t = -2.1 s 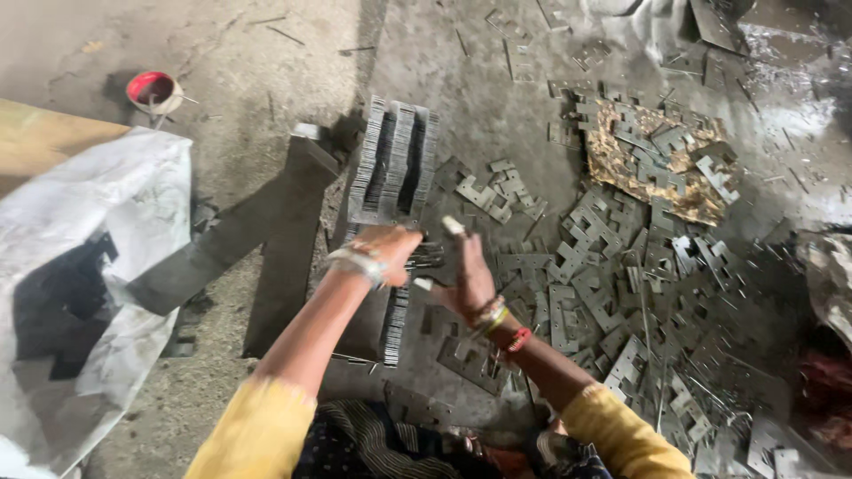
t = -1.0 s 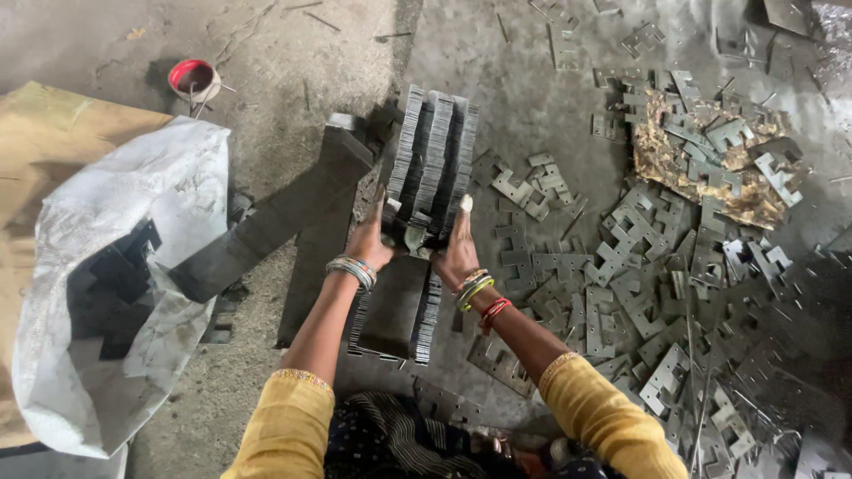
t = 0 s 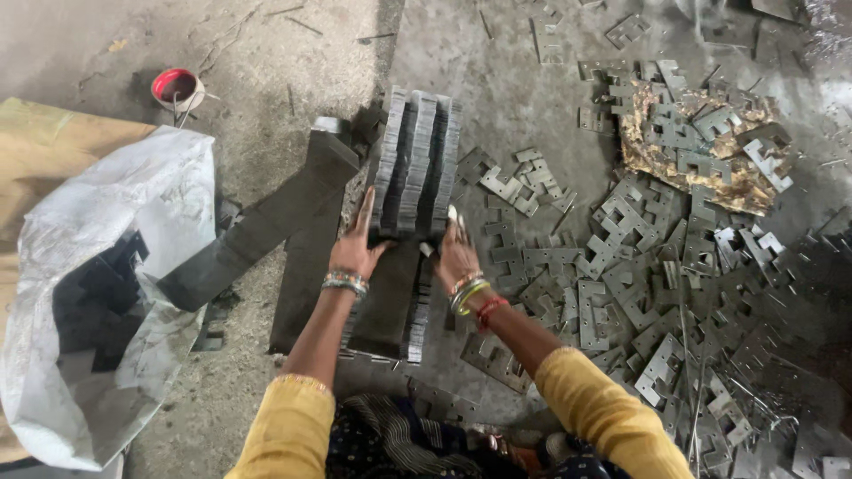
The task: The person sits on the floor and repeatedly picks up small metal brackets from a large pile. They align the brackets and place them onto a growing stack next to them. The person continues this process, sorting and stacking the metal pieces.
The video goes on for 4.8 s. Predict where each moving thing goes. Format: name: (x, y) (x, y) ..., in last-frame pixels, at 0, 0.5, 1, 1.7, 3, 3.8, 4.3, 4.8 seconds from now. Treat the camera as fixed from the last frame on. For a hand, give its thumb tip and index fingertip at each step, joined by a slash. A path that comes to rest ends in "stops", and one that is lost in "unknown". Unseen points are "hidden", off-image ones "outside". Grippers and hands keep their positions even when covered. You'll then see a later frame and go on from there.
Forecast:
bunch of E-shaped metal plates: hidden hidden hidden (422, 376) (417, 288) (468, 210) (542, 218) (485, 237)
E-shaped metal plate: (495, 362) (486, 346) (477, 331) hidden hidden hidden hidden hidden
left hand: (390, 247)/(366, 186) (438, 317)/(412, 274) (448, 350)/(436, 322) (448, 368)/(436, 338) (411, 280)/(415, 264) (479, 212)/(453, 181) (549, 217)/(524, 183) (501, 243)/(470, 213)
right hand: (425, 247)/(455, 216) (487, 263)/(507, 241) (478, 318)/(486, 294) (577, 386)/(585, 372) (637, 410)/(641, 385) (584, 408)/(577, 380) (604, 385)/(604, 373) (654, 348)/(667, 356)

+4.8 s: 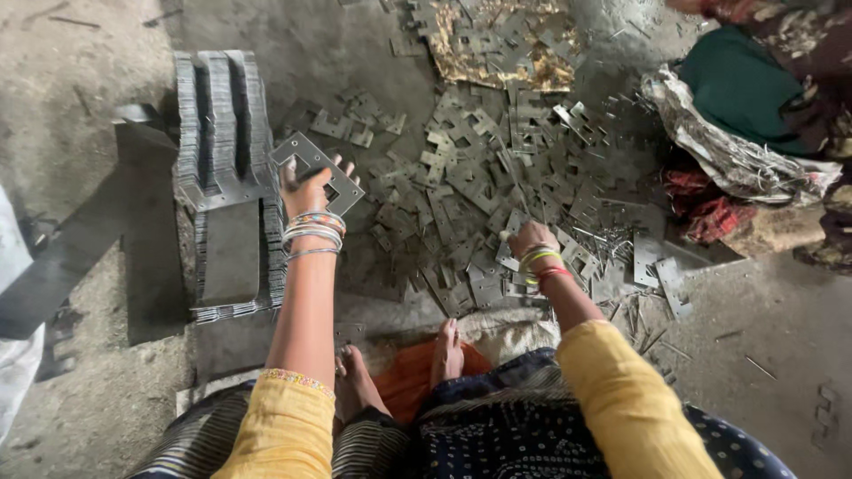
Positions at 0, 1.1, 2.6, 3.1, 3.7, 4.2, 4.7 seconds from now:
bunch of E-shaped metal plates: (317, 174) (389, 220) (376, 242) (368, 241) (346, 233) (351, 237) (344, 239)
E-shaped metal plate: hidden hidden (414, 213) (377, 205) hidden hidden hidden
E-shaped metal plate: hidden hidden hidden hidden hidden (408, 193) (387, 191)
left hand: (332, 175)/(297, 155) (364, 200)/(388, 209) (341, 202)/(366, 209) (347, 208)/(356, 214) (324, 213)/(347, 217) (313, 210)/(326, 215) (312, 212)/(345, 222)
right hand: (510, 240)/(523, 244) (502, 224)/(492, 201) (423, 234)/(425, 208) (422, 212)/(412, 189) (407, 199)/(408, 174) (421, 209)/(410, 183) (408, 204)/(401, 181)

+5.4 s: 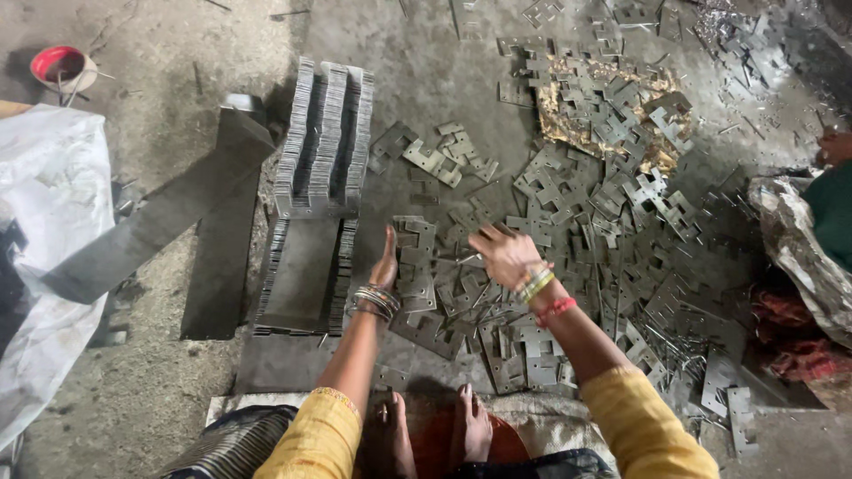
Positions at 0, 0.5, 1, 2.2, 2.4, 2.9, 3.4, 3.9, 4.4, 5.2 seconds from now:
bunch of E-shaped metal plates: (415, 263) (418, 271) (416, 264) (434, 272) (441, 269) (433, 262) (418, 266) (426, 271) (421, 257) (405, 257)
left hand: (388, 231)/(389, 228) (387, 235)/(389, 234) (388, 234)/(390, 230) (411, 238)/(416, 234) (413, 234)/(437, 244) (408, 230)/(413, 230) (391, 233)/(394, 228) (395, 236)/(398, 225) (395, 234)/(399, 227) (392, 226)/(402, 224)
right hand: (489, 256)/(472, 240) (496, 261)/(488, 237) (483, 266)/(480, 236) (510, 250)/(523, 227) (529, 266)/(548, 235) (523, 258)/(519, 231) (494, 291)/(479, 278) (481, 282)/(464, 262) (499, 286)/(491, 281) (437, 290)/(435, 262)

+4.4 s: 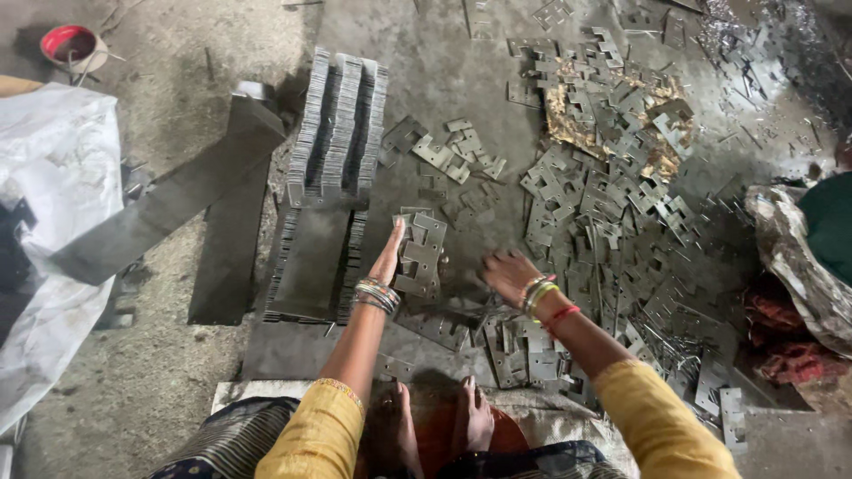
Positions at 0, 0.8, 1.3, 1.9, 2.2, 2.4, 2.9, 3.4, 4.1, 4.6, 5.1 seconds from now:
bunch of E-shaped metal plates: (421, 253) (406, 252) (403, 245) (406, 249) (411, 245) (412, 247) (406, 246) (407, 193) (331, 212) hidden hidden
E-shaped metal plate: hidden hidden hidden hidden hidden hidden hidden (465, 285) (465, 285) (465, 276) (466, 267)
left hand: (396, 229)/(399, 222) (394, 220)/(403, 219) (391, 214)/(403, 217) (392, 215)/(404, 216) (395, 214)/(407, 216) (392, 211)/(410, 218) (372, 204)/(413, 217) (392, 225)/(388, 207) (307, 233)/(269, 168) (311, 230)/(291, 156) (377, 352)/(377, 348)
right hand: (498, 283)/(490, 278) (437, 285)/(435, 257) (446, 289)/(455, 254) (473, 260)/(472, 242) (454, 297)/(453, 280) (433, 331)/(431, 308) (447, 312)/(442, 295) (454, 277)/(469, 239) (367, 234)/(408, 197) (413, 260)/(430, 242) (458, 279)/(472, 267)

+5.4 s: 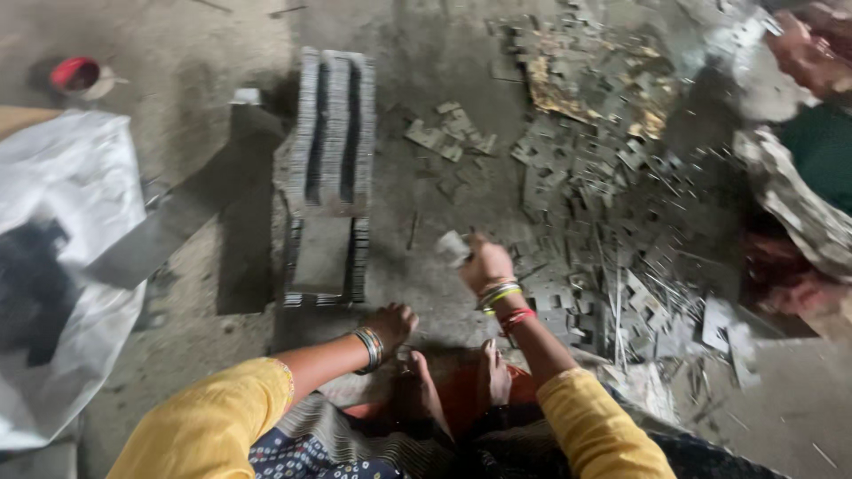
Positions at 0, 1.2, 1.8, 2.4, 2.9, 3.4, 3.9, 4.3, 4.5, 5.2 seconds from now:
long thin metal rod: hidden hidden hidden (700, 212) (760, 190) (611, 223) (739, 242) (753, 288) (684, 267) (778, 244)
left hand: (396, 337)/(409, 323) (438, 345)/(436, 332) (436, 385)/(436, 369) (445, 357)/(451, 337) (437, 345)/(439, 332) (469, 342)/(472, 328) (475, 358)/(476, 335) (479, 359)/(479, 334) (479, 358)/(480, 336) (464, 354)/(465, 331)
right hand: (471, 258)/(472, 245) (410, 230)/(409, 227) (611, 288)/(627, 282) (673, 263)/(676, 266) (688, 212)/(695, 217) (560, 269)/(578, 255) (725, 293)/(736, 271) (727, 347)/(734, 329) (680, 365)/(680, 330) (761, 301)/(769, 279)

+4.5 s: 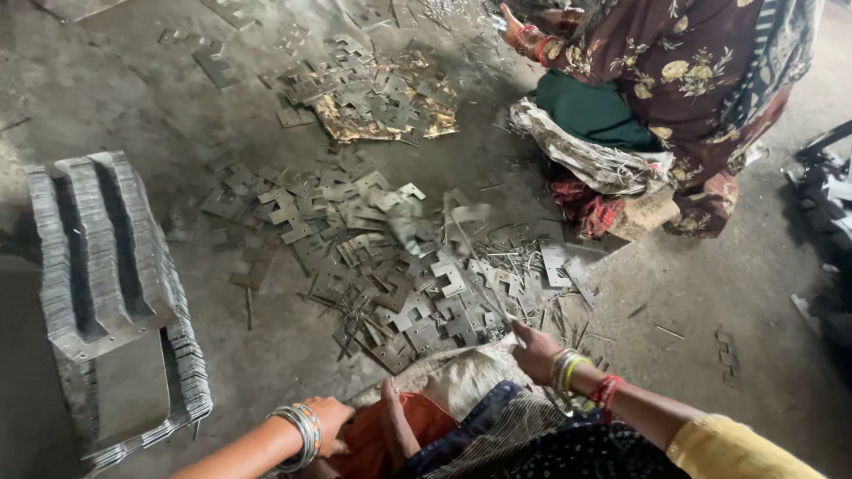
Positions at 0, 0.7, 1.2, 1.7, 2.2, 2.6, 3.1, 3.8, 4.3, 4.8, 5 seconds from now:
long thin metal rod: (479, 273) (535, 225) (543, 233) (534, 224) (525, 215) (422, 241) (285, 229) (457, 219) (500, 279) stops
left hand: (343, 451)/(340, 424) (331, 451)/(329, 422) (319, 460)/(322, 423) (347, 442)/(340, 413) (312, 417)/(302, 398) (280, 373)/(259, 344) (278, 364)/(254, 337) (271, 347)/(263, 328) (277, 345)/(269, 329) (298, 337)/(303, 326) (303, 330)/(309, 319)
right hand: (520, 353)/(511, 319) (550, 270)/(550, 248) (535, 256)/(541, 242) (487, 356)/(467, 334) (541, 281)/(537, 261) (476, 306)/(471, 272) (356, 262)/(351, 241) (482, 264)/(485, 241) (411, 287)/(385, 273) stops

